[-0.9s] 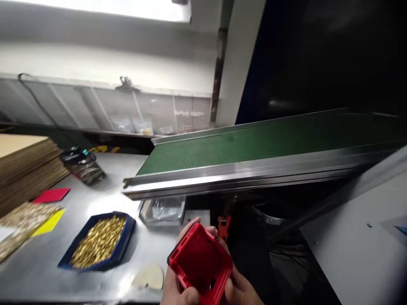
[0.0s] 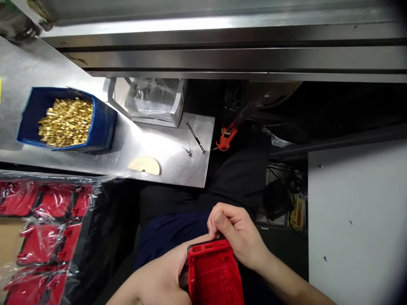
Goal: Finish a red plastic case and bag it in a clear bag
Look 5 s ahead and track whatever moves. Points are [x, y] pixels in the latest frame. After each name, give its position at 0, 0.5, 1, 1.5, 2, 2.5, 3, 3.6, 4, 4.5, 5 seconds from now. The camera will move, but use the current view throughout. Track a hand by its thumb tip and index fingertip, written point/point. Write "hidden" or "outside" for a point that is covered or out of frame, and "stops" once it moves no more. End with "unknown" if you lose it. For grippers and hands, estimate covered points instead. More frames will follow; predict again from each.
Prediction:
red plastic case with black trim: [214, 275] [217, 270] [216, 267] [215, 264] [200, 261] [182, 276] [187, 269] [191, 266] stops
small metal nail clipper: [188, 150] [188, 150] [188, 150] [188, 150] [188, 150] [182, 147] [188, 167] [197, 178] [193, 171] [187, 173] [188, 176]
right hand: [213, 215]/[214, 237] [219, 211]/[211, 233] [220, 215]/[210, 231] [231, 217]/[220, 230] [243, 199]/[228, 208] [181, 154]/[182, 145] [188, 167]/[189, 162] [196, 179]/[193, 177] [195, 176]/[190, 178] [190, 184]/[185, 178] [188, 180]/[189, 173]

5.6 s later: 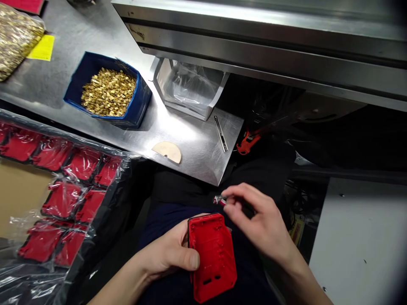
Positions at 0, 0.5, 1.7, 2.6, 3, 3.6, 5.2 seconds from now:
red plastic case with black trim: [212, 257] [212, 263] [215, 260] [213, 255] [209, 255] [197, 218] [203, 216]
small metal nail clipper: [221, 201] [208, 229] [209, 225] [219, 191] [196, 151] stops
left hand: [197, 265]/[224, 227] [210, 262]/[228, 224] [212, 257]/[229, 235] [210, 256]/[228, 237] [199, 269]/[219, 217] [199, 200]/[196, 187] [198, 239]/[192, 182]
right hand: [225, 205]/[222, 197] [213, 236]/[205, 226] [219, 233]/[208, 222] [227, 198]/[219, 190] [197, 155]/[199, 148] [203, 249]/[203, 243] [218, 222]/[222, 245]

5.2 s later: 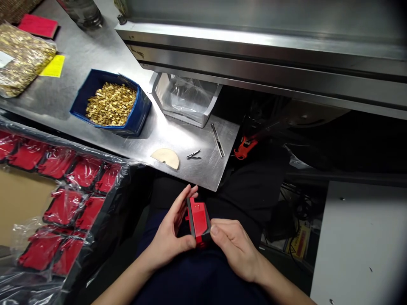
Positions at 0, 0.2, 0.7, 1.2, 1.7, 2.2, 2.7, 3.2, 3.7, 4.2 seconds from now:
red plastic case with black trim: [199, 221] [198, 222] [198, 215] [202, 205] [207, 214] [209, 213] [205, 213] [203, 214] [196, 221] [172, 228]
left hand: [193, 243]/[189, 187] [196, 260]/[187, 189] [199, 230]/[203, 209] [192, 186]/[203, 179] [200, 190]/[211, 185] [216, 249]/[200, 185] [212, 237]/[196, 186] [208, 229]/[193, 187] [173, 200]/[192, 189] [159, 207]/[178, 200]

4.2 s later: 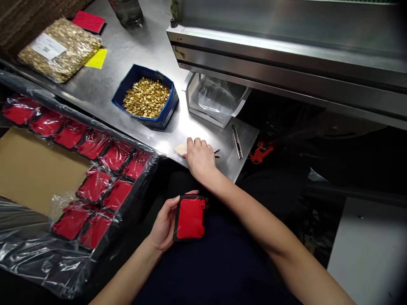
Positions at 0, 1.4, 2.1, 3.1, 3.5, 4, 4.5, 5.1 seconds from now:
red plastic case with black trim: [190, 218] [186, 209] [189, 210] [189, 209] [189, 207] [190, 210] [186, 209] [190, 205]
beige half-disc pad: [182, 149] [198, 205] [191, 209] [198, 212] [191, 209] [199, 215] [197, 181] [180, 153]
left hand: [180, 196]/[196, 192] [187, 185]/[199, 192] [187, 184]/[199, 191] [189, 183]/[200, 191] [190, 183]/[200, 191] [191, 183]/[201, 192] [186, 183]/[197, 193] [181, 186]/[196, 184]
right hand: [186, 153]/[191, 142] [197, 214]/[204, 215] [198, 213]/[202, 215] [196, 211]/[201, 214] [197, 213]/[201, 216] [197, 213]/[203, 214] [193, 180]/[198, 181] [272, 159]/[265, 150]

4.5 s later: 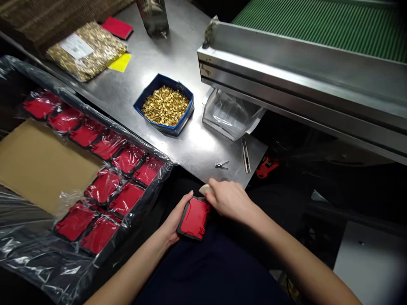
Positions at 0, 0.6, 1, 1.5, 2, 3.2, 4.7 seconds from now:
red plastic case with black trim: [194, 218] [198, 215] [202, 216] [208, 220] [199, 210] [215, 212] [241, 184]
beige half-disc pad: [205, 190] [193, 160] stops
orange air blow gun: [266, 168] [264, 167] [265, 178] [236, 230] [240, 250] [264, 168] [270, 165]
left hand: [196, 192]/[205, 203] [191, 194]/[203, 193] [193, 197]/[200, 193] [205, 206]/[205, 197] [189, 191]/[204, 196] [208, 191]/[214, 191] unknown
right hand: [204, 189]/[207, 191] [278, 174]/[271, 164] [272, 174]/[264, 170] [251, 238]/[253, 233] [258, 256]/[258, 252] [268, 163]/[263, 160] [255, 206]/[245, 213]

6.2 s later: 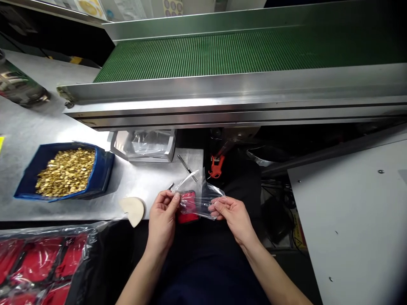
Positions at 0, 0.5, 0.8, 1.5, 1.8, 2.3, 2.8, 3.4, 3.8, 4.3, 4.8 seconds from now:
red plastic case with black trim: [188, 207] [188, 207] [188, 207] [188, 207] [188, 207] [188, 207] [188, 207] [208, 210] [204, 237] [199, 221] [192, 217]
small clear plastic bag: [196, 197] [193, 207] [195, 223] [224, 207] [217, 208] [198, 215] [160, 266] [182, 225] [193, 213] [195, 209] [192, 214]
left hand: [182, 194]/[175, 196] [181, 194]/[176, 193] [200, 212]/[196, 193] [219, 215]/[216, 212] [202, 214]/[195, 221] [183, 221]/[182, 222] [135, 269]/[143, 287] [168, 226]/[157, 254] [191, 223]/[181, 239] [191, 227]/[190, 233] [181, 216]/[184, 217]
right hand: [213, 201]/[210, 202] [203, 233]/[202, 231] [222, 212]/[216, 213] [218, 217]/[223, 217] [228, 214]/[237, 224] [208, 211]/[213, 217] [197, 231]/[198, 236] [214, 228]/[212, 221] [218, 251]/[219, 256] [199, 230]/[204, 234] [203, 196]/[202, 201]

